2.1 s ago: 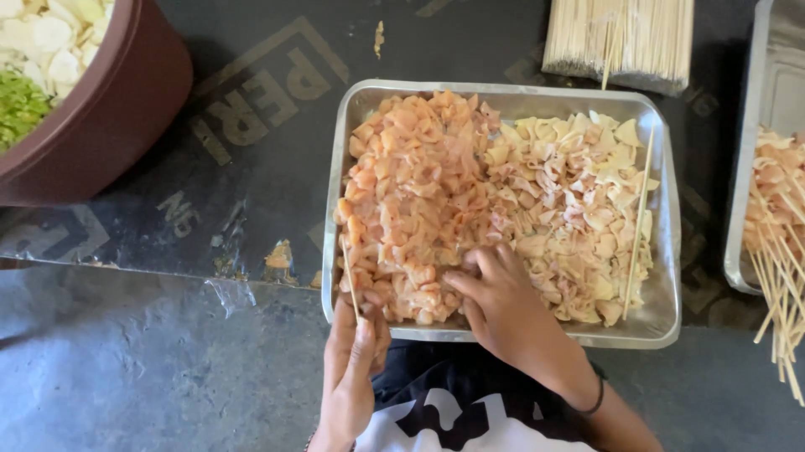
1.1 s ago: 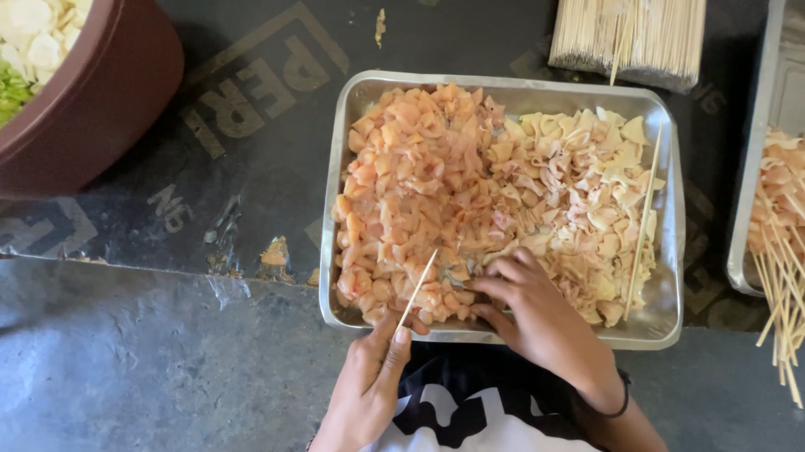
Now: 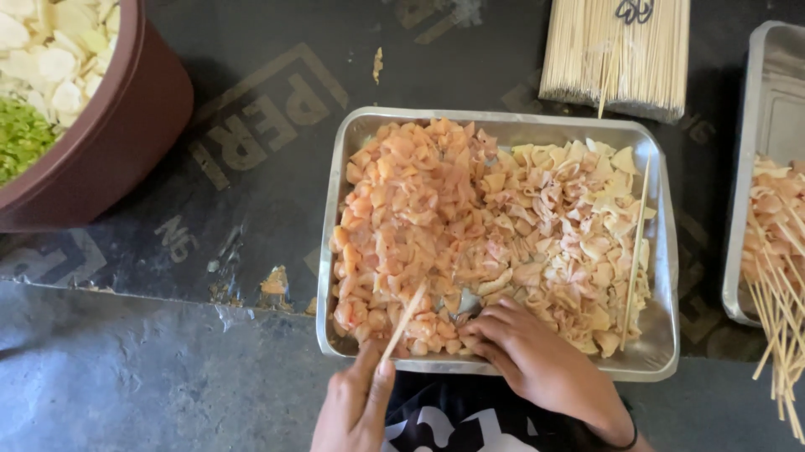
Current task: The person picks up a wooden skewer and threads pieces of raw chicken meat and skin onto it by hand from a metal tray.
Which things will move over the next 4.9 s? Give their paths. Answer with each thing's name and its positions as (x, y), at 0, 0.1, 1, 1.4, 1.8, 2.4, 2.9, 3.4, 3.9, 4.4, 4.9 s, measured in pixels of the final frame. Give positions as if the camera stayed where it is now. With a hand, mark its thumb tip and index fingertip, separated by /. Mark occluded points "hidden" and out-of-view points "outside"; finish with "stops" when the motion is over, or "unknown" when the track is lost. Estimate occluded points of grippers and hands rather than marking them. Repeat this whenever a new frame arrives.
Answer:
wooden skewer: (395, 339) (416, 343) (445, 341) (445, 348) (446, 354) (443, 364) (446, 368) (458, 348) (476, 351) (471, 349) (469, 347)
small pink chicken meat piece: hidden hidden (512, 284) (517, 283) (513, 313) (509, 329) (499, 338) (507, 300) (521, 301) (492, 312) (495, 302)
left hand: (385, 357)/(397, 348) (405, 362)/(422, 369) (435, 363)/(450, 378) (430, 365)/(436, 379) (427, 369)/(438, 366) (422, 380)/(434, 364) (428, 386)/(431, 376) (451, 363)/(462, 372) (471, 366)/(482, 396) (464, 366)/(474, 402) (464, 362)/(480, 380)
right hand: (474, 352)/(469, 335) (470, 351)/(468, 336) (533, 286)/(503, 265) (526, 299)/(518, 282) (521, 323)/(515, 297) (518, 337)/(501, 312) (503, 352)/(484, 332) (530, 308)/(502, 281) (532, 307)/(512, 303) (497, 315)/(487, 318) (510, 298)/(488, 286)

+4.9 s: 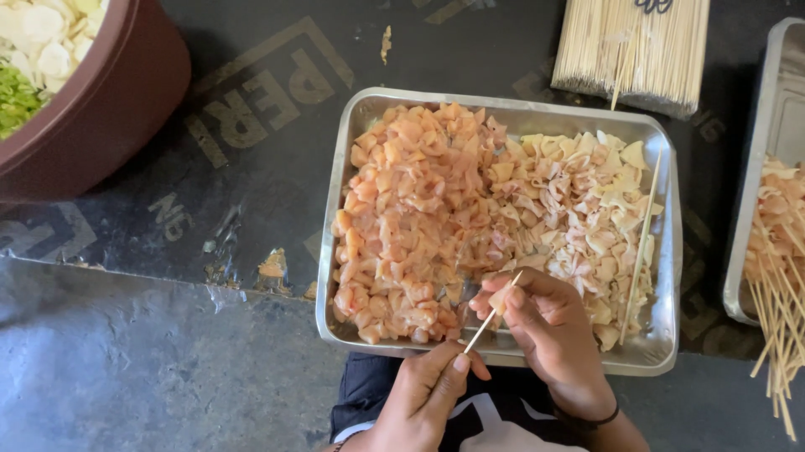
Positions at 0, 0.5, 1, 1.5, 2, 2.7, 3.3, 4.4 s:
wooden skewer: (470, 345) (465, 343) (464, 343) (442, 334) (448, 342) (463, 351) (473, 359) (465, 352)
small pink chicken meat piece: (499, 301) (479, 320) (471, 328) (447, 318) (457, 325) (474, 336) (484, 345) (477, 338)
pale chicken skin piece: hidden hidden hidden hidden (549, 280) (532, 284) (555, 272) (539, 280)
left hand: (466, 360)/(480, 379) (462, 359)/(479, 379) (460, 357)/(477, 381) (438, 348)/(456, 368) (446, 355)/(457, 376) (458, 366)/(462, 386) (467, 372)/(467, 393) (456, 367)/(463, 382)
right hand: (515, 298)/(492, 285) (487, 316)/(467, 316) (478, 325)/(462, 326) (516, 285)/(530, 263) (543, 298)/(536, 285) (532, 299)/(528, 290) (559, 283)/(556, 267) (533, 292)/(532, 279)

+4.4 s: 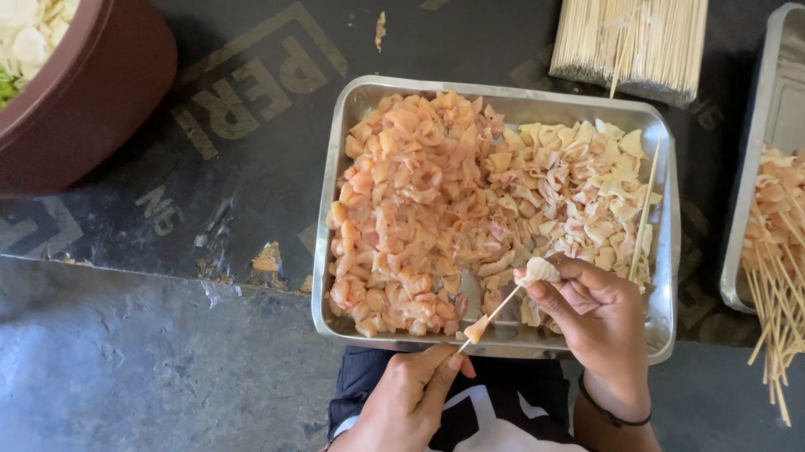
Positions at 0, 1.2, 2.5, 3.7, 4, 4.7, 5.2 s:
pale chicken skin piece: (540, 271) (540, 273) (531, 285) (519, 277) (519, 286) (517, 299) (521, 288)
right hand: (534, 284)/(532, 271) (545, 288)/(537, 282) (536, 298)/(528, 281) (529, 290)/(527, 284) (538, 290)/(524, 277) (544, 297)/(527, 309) (529, 305)/(523, 293)

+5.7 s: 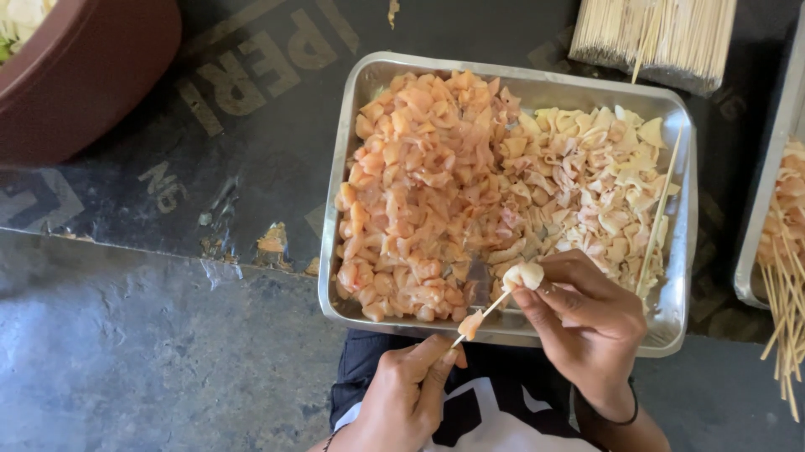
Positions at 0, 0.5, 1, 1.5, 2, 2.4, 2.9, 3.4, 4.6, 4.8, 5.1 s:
wooden skewer: (458, 340) (454, 336) (455, 337) (453, 339) (452, 335) (454, 340) (455, 338) (454, 339) (464, 336) (472, 335) (488, 331)
small pink chicken meat piece: (470, 325) (464, 320) (468, 321) (464, 324) (462, 319) (466, 324) (466, 321) (465, 324) (475, 320) (483, 320) (498, 314)
pale chicken skin piece: (523, 276) (507, 273) (519, 269) (510, 278) (503, 269) (507, 279) (507, 284) (502, 287) (507, 288) (511, 289) (512, 295)
left hand: (451, 355)/(458, 362) (444, 351)/(455, 354) (445, 350)/(457, 339) (444, 352)/(454, 344) (444, 347)/(455, 350) (448, 352)/(459, 359) (449, 350)/(459, 356) (449, 352)/(457, 356) (457, 351)/(465, 362) (467, 350)/(473, 363) (486, 346)/(490, 366)

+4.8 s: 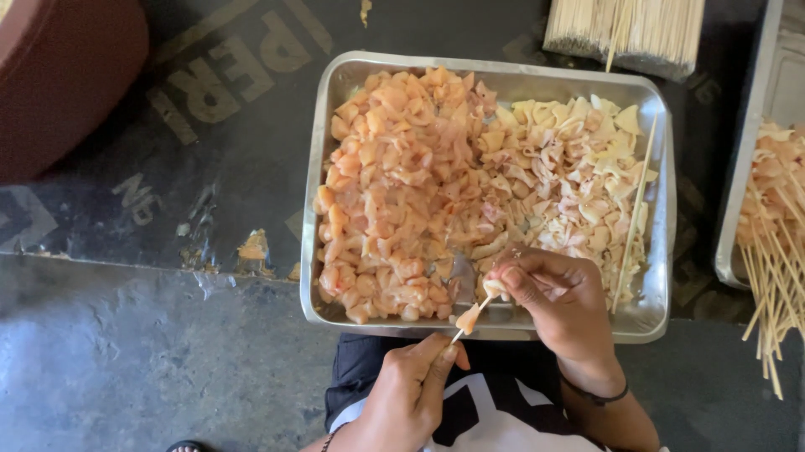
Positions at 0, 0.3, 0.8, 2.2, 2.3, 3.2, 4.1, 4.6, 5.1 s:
wooden skewer: (458, 335) (474, 330) (482, 329) (407, 311) (391, 310) (415, 327) (448, 345) stops
small pink chicken meat piece: (468, 320) (484, 313) (492, 314) (409, 291) (394, 290) (423, 309) (458, 331) (455, 334) (450, 330)
pale chicken skin piece: (494, 288) (497, 293) (502, 292) (418, 263) (401, 263) (434, 282) (478, 310) (475, 312) (469, 308)
pink chicken meat chunk: hidden hidden hidden hidden hidden (498, 269) (516, 268) (512, 272) (491, 274)
left hand: (453, 351)/(460, 363) (472, 346)/(477, 365) (481, 344)/(485, 370) (405, 323)/(419, 322) (389, 325)/(406, 326) (414, 342)/(425, 352) (444, 360)/(447, 374) (440, 363)/(446, 374) (435, 360)/(444, 370)
right hand: (508, 276)/(499, 277) (512, 281)/(501, 285) (514, 290)/(498, 293) (501, 258)/(499, 244) (472, 277)/(466, 267) (502, 280)/(499, 265) (525, 269)/(511, 257) (516, 276)/(506, 264) (505, 286)/(490, 273)

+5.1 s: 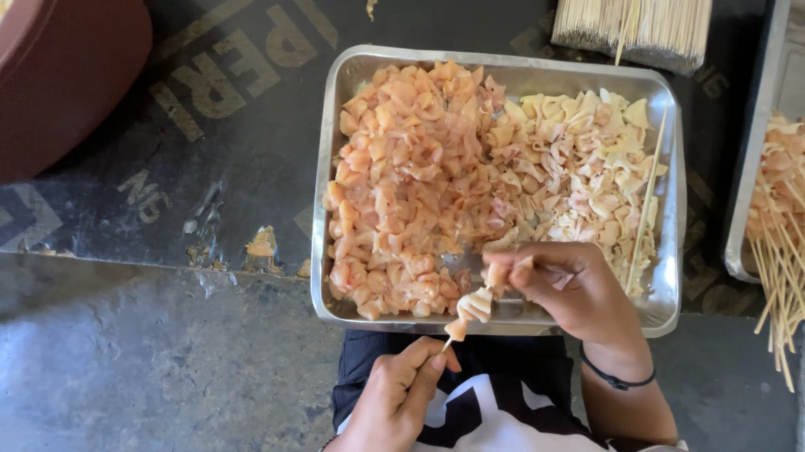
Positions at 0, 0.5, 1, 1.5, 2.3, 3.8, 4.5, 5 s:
wooden skewer: (447, 344) (442, 346) (449, 345) (450, 345) (454, 336) (501, 312) (517, 314) (526, 323)
small pink chicken meat piece: (455, 329) (449, 331) (458, 330) (458, 330) (461, 321) (509, 296) (526, 300) (536, 310)
pale chicken skin piece: (474, 306) (467, 307) (477, 309) (474, 306) (480, 299) (529, 269) (542, 285) (556, 292)
pink chicken meat chunk: (497, 272) (488, 269) (498, 280) (491, 274) (500, 270) (545, 243) (563, 253) (575, 270)
left hand: (440, 359)/(449, 369) (437, 360)/(449, 373) (444, 359)/(456, 370) (445, 357)/(456, 368) (448, 350)/(461, 352) (497, 324)/(508, 340) (512, 328)/(520, 342) (522, 337)/(528, 350)
right hand: (511, 285)/(495, 272) (505, 280)/(489, 250) (505, 282)/(493, 271) (525, 286)/(477, 252) (516, 279)/(488, 241) (535, 281)/(507, 272) (555, 274)/(528, 271) (591, 265)/(558, 265)

